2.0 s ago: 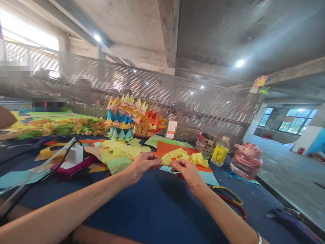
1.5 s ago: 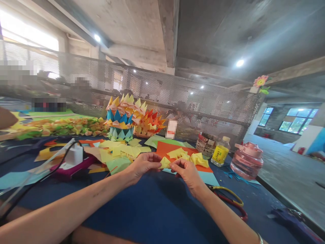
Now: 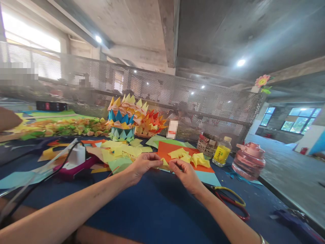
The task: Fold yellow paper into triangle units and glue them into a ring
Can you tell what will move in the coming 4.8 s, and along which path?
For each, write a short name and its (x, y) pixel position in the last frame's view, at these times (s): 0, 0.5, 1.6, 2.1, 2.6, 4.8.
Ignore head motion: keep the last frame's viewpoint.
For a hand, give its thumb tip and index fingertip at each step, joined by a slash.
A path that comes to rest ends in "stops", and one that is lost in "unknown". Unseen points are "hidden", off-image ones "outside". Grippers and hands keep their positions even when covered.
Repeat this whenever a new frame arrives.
right hand: (169, 163)/(167, 167) (169, 163)/(167, 164) (175, 157)/(172, 155) (174, 161)/(176, 159) (176, 157)/(171, 161) (173, 165)/(167, 165)

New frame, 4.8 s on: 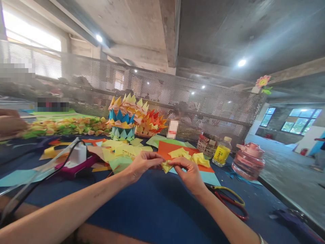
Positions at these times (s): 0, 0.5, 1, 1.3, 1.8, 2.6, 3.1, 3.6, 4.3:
right hand: (174, 164)/(168, 165) (173, 164)/(168, 162) (169, 164)/(168, 168) (169, 164)/(168, 167) (170, 163)/(170, 169) (165, 168)/(168, 172) (165, 168)/(168, 172) (167, 167)/(170, 172) (171, 162)/(169, 164)

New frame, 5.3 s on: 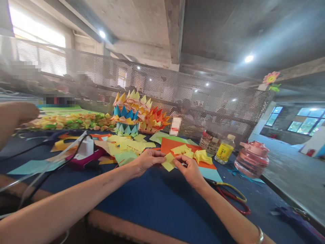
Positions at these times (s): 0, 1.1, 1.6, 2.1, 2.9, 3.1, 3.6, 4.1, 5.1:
folded yellow paper piece: (169, 162) (165, 171) (165, 175) (165, 175) (166, 177) (166, 176) (168, 176) (167, 176) (165, 171)
left hand: (169, 160)/(170, 160) (165, 169)/(167, 167) (163, 172)/(166, 172) (164, 171)/(166, 173) (160, 174)/(161, 180) (156, 174)/(161, 181) (156, 179)/(160, 181) (156, 176)/(158, 180) (169, 161)/(165, 167)
right hand: (173, 160)/(172, 163) (168, 169)/(167, 171) (168, 175)/(169, 177) (169, 174)/(169, 177) (174, 176)/(171, 181) (176, 177)/(171, 181) (176, 176)/(174, 182) (176, 176)/(175, 181) (170, 167)/(171, 169)

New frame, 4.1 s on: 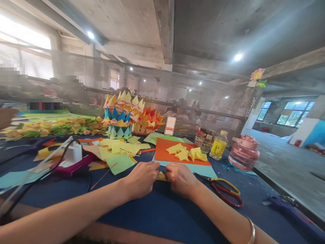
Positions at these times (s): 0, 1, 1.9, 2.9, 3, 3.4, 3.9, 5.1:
folded yellow paper piece: (162, 176) (160, 172) (161, 154) (162, 159) (163, 159) (162, 161) (161, 168) (162, 163)
left hand: (150, 177)/(152, 181) (163, 160)/(160, 167) unknown
right hand: (171, 175)/(170, 180) (164, 166)/(166, 169) (171, 154)/(167, 162) (168, 164)/(166, 157) (167, 162)/(166, 158) (166, 162)/(165, 164) (162, 168)/(162, 172) (165, 166)/(162, 162)

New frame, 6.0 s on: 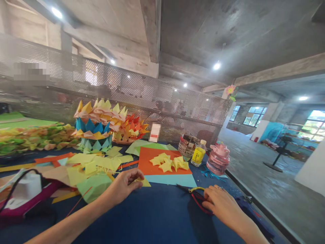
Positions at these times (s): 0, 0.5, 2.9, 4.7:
folded yellow paper piece: (144, 182) (144, 183) (145, 166) (142, 173)
red and yellow handled scissors: (198, 194) (200, 189) (207, 184) (207, 184)
dark blue hot glue gun: (251, 211) (251, 211) (205, 155) hidden
left hand: (144, 183)/(142, 181) (143, 183)/(142, 181) (141, 169)/(141, 170) (139, 172)/(139, 177)
right hand: (208, 200)/(208, 203) (208, 190)/(210, 195) (197, 165)/(197, 163) unknown

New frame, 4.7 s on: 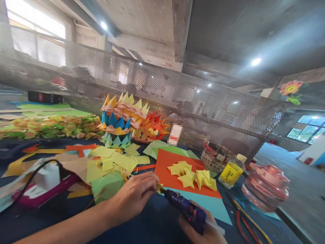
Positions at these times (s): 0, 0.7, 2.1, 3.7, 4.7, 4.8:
folded yellow paper piece: (159, 188) (159, 190) (154, 169) (157, 178) (158, 183) (159, 184)
dark blue hot glue gun: hidden (187, 211) (192, 205) hidden outside outside
folded yellow paper unit: (186, 180) (186, 180) (186, 180) (186, 180) (177, 179) (175, 181)
left hand: (156, 186)/(156, 195) (155, 187)/(156, 197) (152, 171)/(149, 177) (155, 183)/(152, 186) (157, 186)/(154, 188) (157, 189)/(154, 190)

